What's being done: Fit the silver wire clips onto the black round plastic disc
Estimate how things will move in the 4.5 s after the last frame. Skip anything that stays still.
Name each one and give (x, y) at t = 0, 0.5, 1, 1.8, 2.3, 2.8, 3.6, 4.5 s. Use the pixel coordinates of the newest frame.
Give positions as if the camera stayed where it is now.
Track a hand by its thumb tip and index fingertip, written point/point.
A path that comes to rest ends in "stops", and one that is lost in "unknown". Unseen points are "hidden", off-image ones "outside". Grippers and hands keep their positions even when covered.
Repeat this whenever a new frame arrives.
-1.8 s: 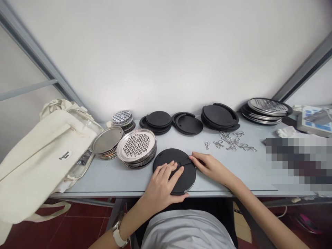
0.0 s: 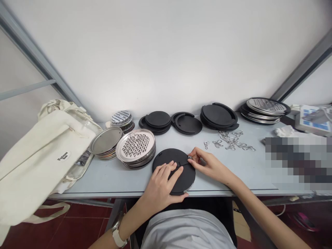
right hand: (189, 160)/(192, 160) (189, 162)/(193, 160) (189, 161)/(191, 161) (189, 162)/(191, 161) (189, 162)/(194, 161) (190, 163)/(196, 162) (190, 159)/(188, 157) (195, 151)/(197, 156)

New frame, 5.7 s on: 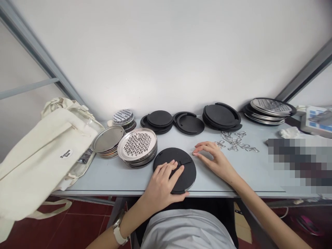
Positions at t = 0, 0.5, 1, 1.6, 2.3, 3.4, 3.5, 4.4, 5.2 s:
right hand: (196, 153)/(195, 154) (197, 151)/(198, 149) (195, 154)/(188, 153) (194, 156)/(189, 154) (192, 162)/(191, 159) (194, 154)/(195, 158) (193, 154)/(194, 158) (193, 162)/(191, 159) (193, 162)/(193, 161)

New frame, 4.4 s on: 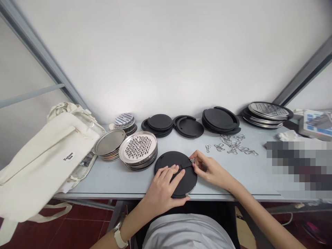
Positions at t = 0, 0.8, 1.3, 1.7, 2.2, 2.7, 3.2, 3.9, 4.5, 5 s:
right hand: (193, 165)/(192, 162) (193, 166)/(193, 164) (194, 159)/(192, 157) (193, 162)/(189, 160) (194, 165)/(190, 161) (194, 165)/(190, 161) (194, 164)/(191, 161) (193, 160)/(191, 161) (193, 160)/(193, 161) (193, 160)/(198, 167)

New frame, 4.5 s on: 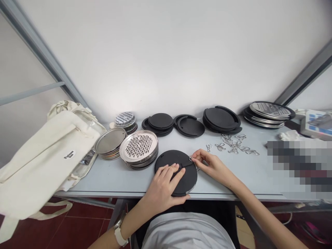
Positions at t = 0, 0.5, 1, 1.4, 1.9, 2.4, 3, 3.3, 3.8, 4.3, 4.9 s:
right hand: (193, 159)/(193, 161) (194, 160)/(199, 166) (193, 160)/(201, 168) (193, 160)/(200, 169) (193, 160)/(201, 170) (193, 159)/(199, 169) stops

